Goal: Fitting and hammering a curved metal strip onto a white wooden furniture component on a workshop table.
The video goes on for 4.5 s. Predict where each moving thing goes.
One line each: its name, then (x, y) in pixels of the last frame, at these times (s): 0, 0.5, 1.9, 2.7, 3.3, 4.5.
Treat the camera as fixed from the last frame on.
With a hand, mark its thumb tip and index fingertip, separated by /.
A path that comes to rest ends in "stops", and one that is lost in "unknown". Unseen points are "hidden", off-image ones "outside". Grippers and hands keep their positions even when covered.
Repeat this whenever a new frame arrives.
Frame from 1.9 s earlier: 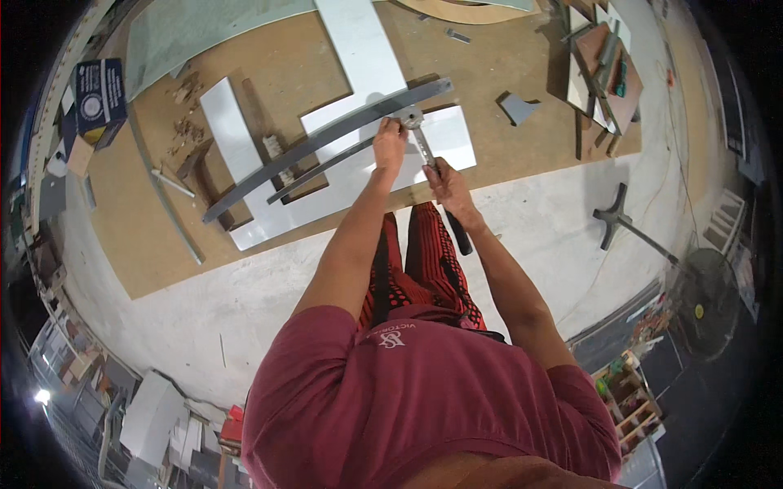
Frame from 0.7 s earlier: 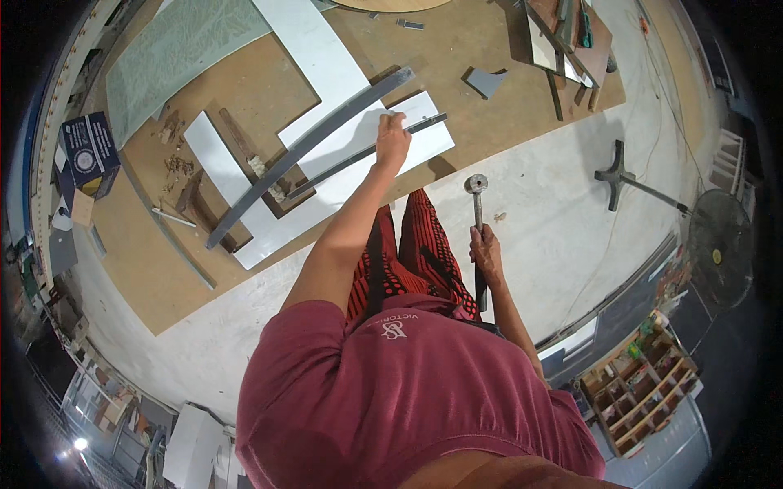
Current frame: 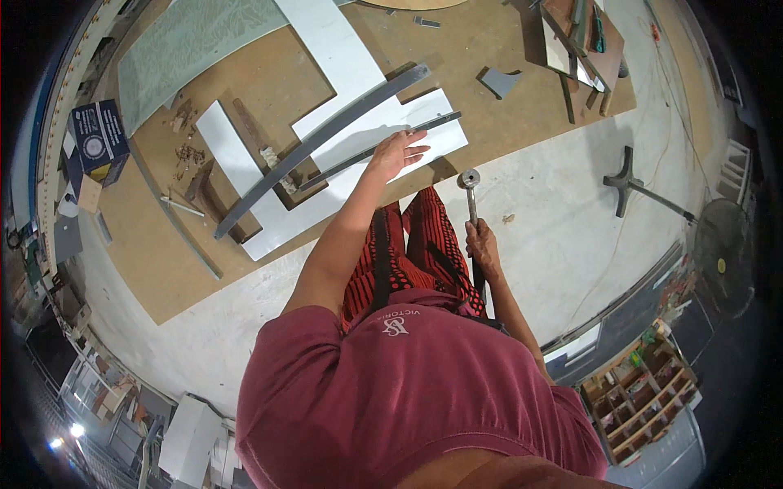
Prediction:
metal mallet with black grip: (473, 218) (473, 217) (475, 225) (474, 214) (456, 161) (459, 165)
left hand: (408, 131)/(417, 132) (419, 141)/(425, 137) (427, 124)/(422, 123) (431, 126)/(429, 125) stops
right hand: (468, 223)/(470, 230) (467, 224)/(471, 233) (470, 228)/(473, 239) (468, 218)/(470, 227) (450, 167)/(454, 176) (451, 173)/(458, 183)

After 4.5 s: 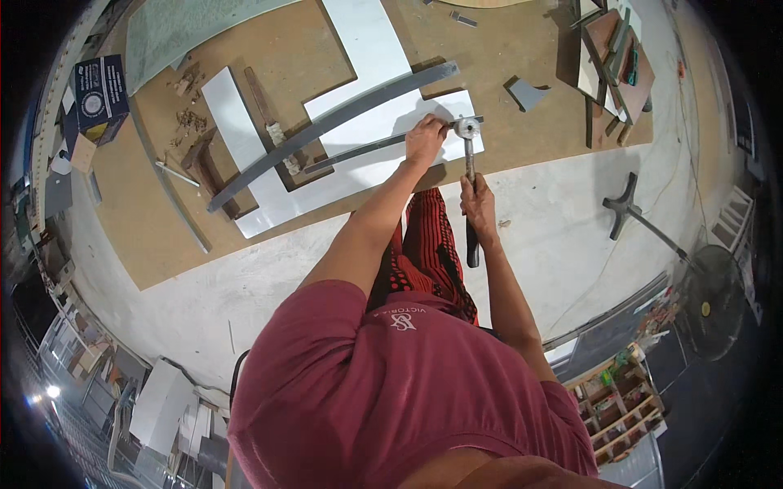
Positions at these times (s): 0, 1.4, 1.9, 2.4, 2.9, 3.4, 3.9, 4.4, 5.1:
metal mallet with black grip: (470, 171) (507, 209) (492, 211) (480, 213) (464, 185) (465, 162) (456, 181) (437, 258) (390, 276)
left hand: (446, 130)/(444, 126) (471, 126)/(479, 123) (474, 142)/(487, 142) (447, 145)/(459, 142) (382, 151)/(372, 143) (382, 143)/(376, 133) (317, 168)/(316, 165) (189, 163)/(192, 162) (183, 137)/(182, 139)
right hand: (462, 178)/(466, 188) (517, 210)/(508, 213) (499, 215)/(488, 218) (486, 214)/(467, 221) (458, 190)/(461, 203) (456, 166)/(457, 174) (452, 184)/(455, 194) (430, 257)/(433, 266) (380, 279)/(389, 288)

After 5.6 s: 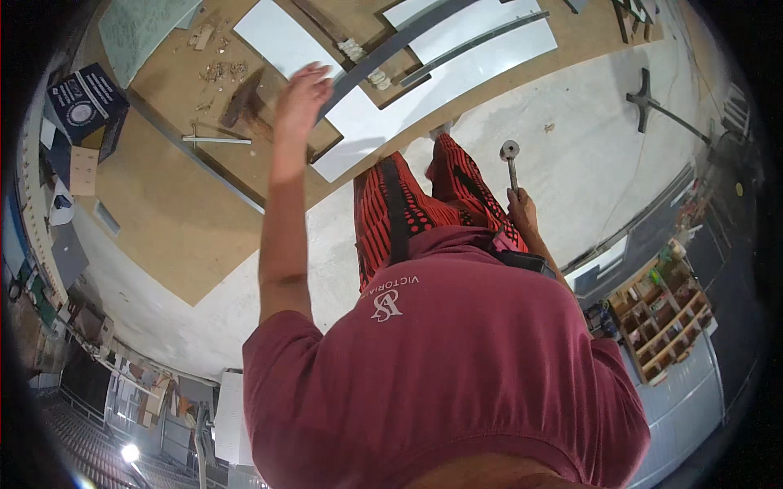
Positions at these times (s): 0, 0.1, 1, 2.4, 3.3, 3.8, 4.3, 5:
metal mallet with black grip: (514, 186) (518, 186) (562, 172) (553, 173) (529, 71) (525, 66) stops
short narrow dark gray strip: (475, 42) (475, 42) (475, 42) (450, 49) (468, 40) stops
left hand: (311, 75)/(313, 67) (369, 74)/(369, 66) (482, 70)/(478, 68) (493, 24)/(491, 20) (495, 28)/(497, 24) stops
right hand: (509, 190)/(510, 198) (515, 189)/(514, 197) (558, 174)/(558, 182) (549, 171)/(546, 181) (525, 75)/(523, 84) (522, 67)/(522, 80) stops

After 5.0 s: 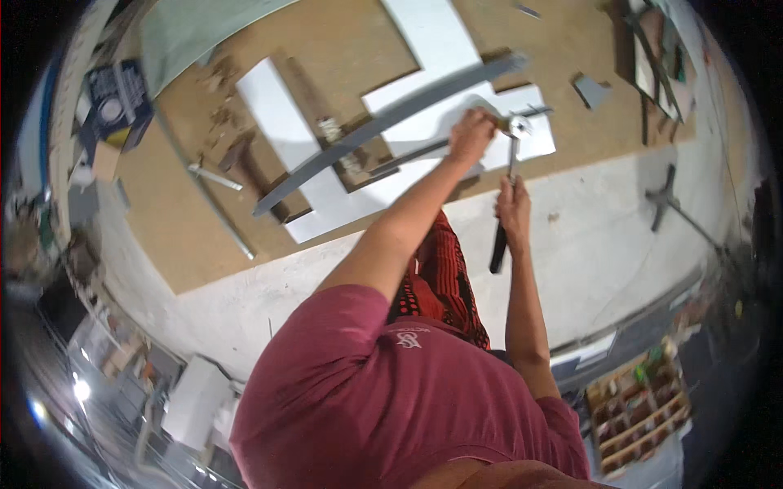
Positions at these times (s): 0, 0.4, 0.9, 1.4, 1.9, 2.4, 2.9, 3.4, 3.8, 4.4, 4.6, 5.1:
metal mallet with black grip: (511, 175) (509, 190) (462, 188) (468, 201) (493, 248) (513, 255) (516, 229) (496, 178) (496, 181) (494, 185) (495, 182) (498, 181)
left hand: (492, 129)/(493, 125) (443, 111)/(437, 96) (225, 146)/(227, 147) (204, 136)/(209, 142) (462, 128)/(460, 124) (472, 130)/(471, 125) (472, 133)/(473, 130) (471, 136)/(472, 131) (472, 137)/(472, 132) stops
right hand: (503, 178)/(504, 189) (503, 194)/(504, 206) (456, 195)/(465, 205) (452, 209)/(461, 217) (487, 254)/(492, 260) (508, 260)/(509, 267) (510, 233)/(511, 242) (490, 187)/(492, 194) (489, 187)/(492, 193) (486, 190)/(492, 197) (487, 189)/(492, 194) (492, 185)/(495, 197)

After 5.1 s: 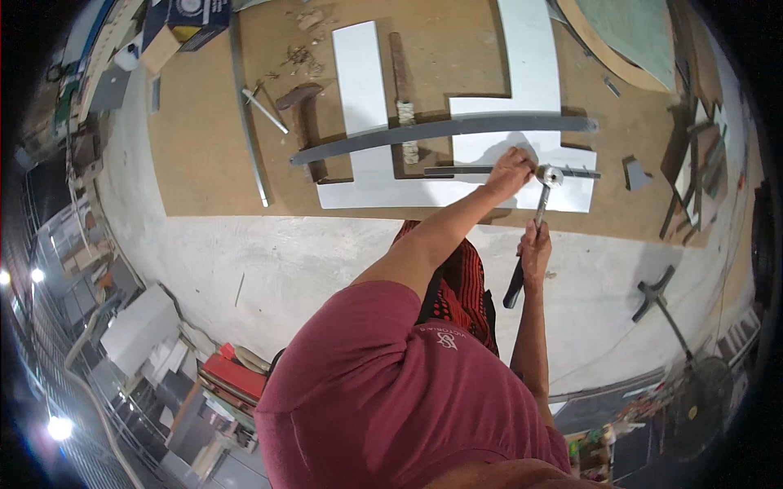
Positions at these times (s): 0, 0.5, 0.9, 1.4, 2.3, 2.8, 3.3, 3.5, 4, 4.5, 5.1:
metal mallet with black grip: (537, 220) (530, 230) (514, 225) (523, 270) (521, 292) (526, 275) (524, 256) (523, 256) (520, 261) stops
left hand: (530, 176)/(531, 172) (338, 85)/(336, 84) (315, 78)/(305, 82) (409, 93)/(407, 86) (509, 168)/(510, 162) (507, 170)/(511, 166) (509, 176)/(516, 171) (509, 176)/(515, 172) (513, 175)/(515, 173) (502, 167)/(501, 163) (505, 171)/(504, 170)
right hand: (531, 222)/(528, 233) (526, 232)/(524, 243) (506, 228)/(507, 242) (515, 269)/(512, 279) (514, 295)/(512, 302) (520, 279)/(518, 285) (517, 259)/(518, 264) (517, 260)/(517, 268) (513, 265)/(513, 270) stops

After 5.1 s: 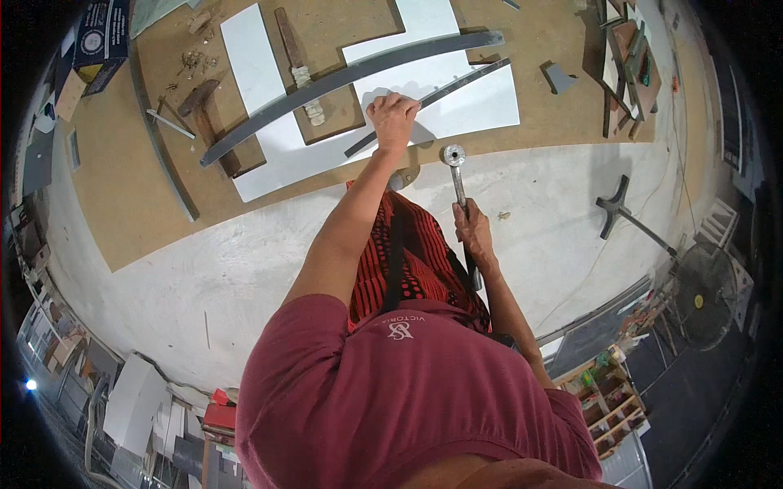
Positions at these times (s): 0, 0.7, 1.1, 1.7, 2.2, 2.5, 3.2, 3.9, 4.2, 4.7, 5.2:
metal mallet with black grip: (461, 199) (458, 177) (448, 154) (448, 160) (444, 154) (452, 153) (552, 105) (655, 75) (584, 47) hidden hidden
short narrow dark gray strip: (427, 101) (427, 102) (428, 104) (430, 103) (428, 103) (427, 104) (427, 100) (480, 94) (432, 104) (425, 106) (425, 106)
rusty hammer with wooden handle: (204, 121) (204, 121) (204, 121) (204, 121) (204, 121) (204, 121) (204, 121) (204, 121) (204, 121) (211, 116) (174, 141)
left hand: (417, 108)/(416, 107) (418, 112)/(417, 109) (419, 113)/(415, 109) (421, 112)/(417, 109) (419, 112)/(416, 108) (421, 112)/(418, 109) (415, 112)/(415, 109) (426, 117)/(426, 105) (404, 126)/(402, 108) (220, 122)/(202, 125) (178, 145)/(171, 144)
right hand: (455, 205)/(460, 213) (452, 184)/(457, 193) (441, 161)/(448, 168) (443, 165)/(449, 171) (438, 157)/(446, 165) (445, 158)/(451, 170) (546, 104)/(545, 113) (588, 67)/(594, 66) (577, 61)/(585, 58) (483, 214)/(486, 203) (411, 206)/(415, 197)

